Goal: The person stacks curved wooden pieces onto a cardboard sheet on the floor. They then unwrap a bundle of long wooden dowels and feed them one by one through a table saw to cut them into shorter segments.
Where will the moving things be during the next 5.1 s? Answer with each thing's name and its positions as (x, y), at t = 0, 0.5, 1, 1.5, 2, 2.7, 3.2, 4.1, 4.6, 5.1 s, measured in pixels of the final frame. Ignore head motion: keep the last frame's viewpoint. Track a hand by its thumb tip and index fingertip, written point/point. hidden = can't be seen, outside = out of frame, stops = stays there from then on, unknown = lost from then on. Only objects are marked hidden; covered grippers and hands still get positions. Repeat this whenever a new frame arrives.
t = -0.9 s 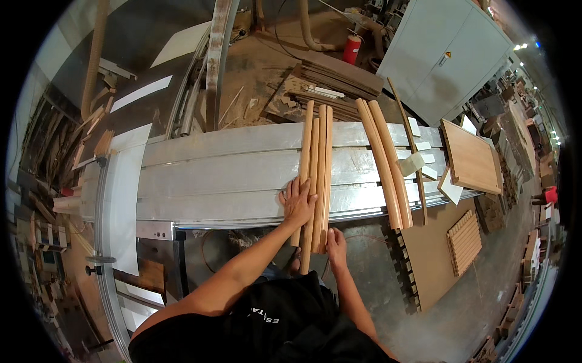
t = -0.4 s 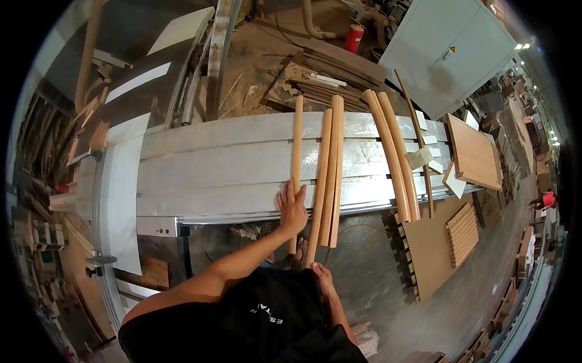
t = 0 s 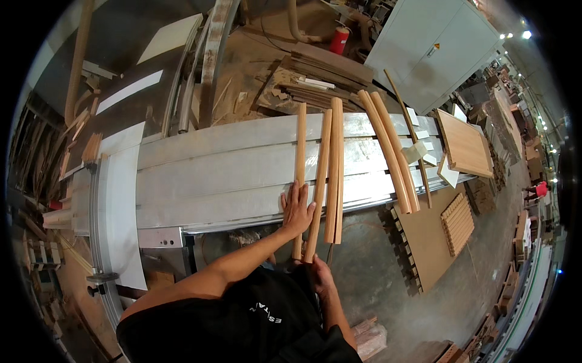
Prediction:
half-round wooden piece: (320, 184) (313, 181) (311, 177) (344, 165) (368, 157) (367, 152) (366, 154) (374, 153) hidden hidden
pair of half-round wooden pieces: (336, 170) (336, 170) (336, 170) (357, 163) (378, 157) (376, 152) (375, 152) (382, 153) hidden hidden
left hand: (313, 204)/(305, 185) (311, 208)/(305, 188) (318, 191)/(310, 172) (350, 181)/(344, 162) (367, 171)/(362, 152) (367, 164)/(358, 146) (371, 177)/(362, 158) unknown
right hand: (312, 255)/(303, 254) (310, 257)/(319, 252) (323, 257)/(324, 253) (360, 238)/(367, 236) (396, 227)/(388, 225) (412, 197)/(415, 197) (398, 181)/(399, 175) (342, 242)/(344, 244) (279, 260)/(283, 258) (263, 263)/(266, 261)

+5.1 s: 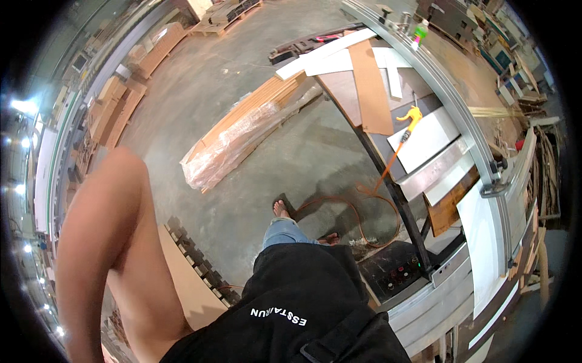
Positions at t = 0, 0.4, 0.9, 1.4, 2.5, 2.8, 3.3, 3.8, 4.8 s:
long wooden dowel: hidden hidden hidden hidden (229, 138) (227, 137) (228, 126) (223, 132) (242, 53)
left hand: outside (110, 287)/(101, 272) (114, 153)/(131, 141) (212, 148)/(214, 152) (212, 164)/(209, 165) (208, 169)/(205, 170) (199, 160)/(201, 162) (138, 218)/(144, 218) (186, 137)/(181, 138)
right hand: (351, 264)/(349, 266) (337, 253)/(335, 256) (321, 207)/(320, 210) (251, 123)/(256, 126) (243, 125)/(244, 121) (244, 120)/(244, 116) (234, 121)/(237, 120) (228, 130)/(232, 129) (189, 105)/(190, 101)

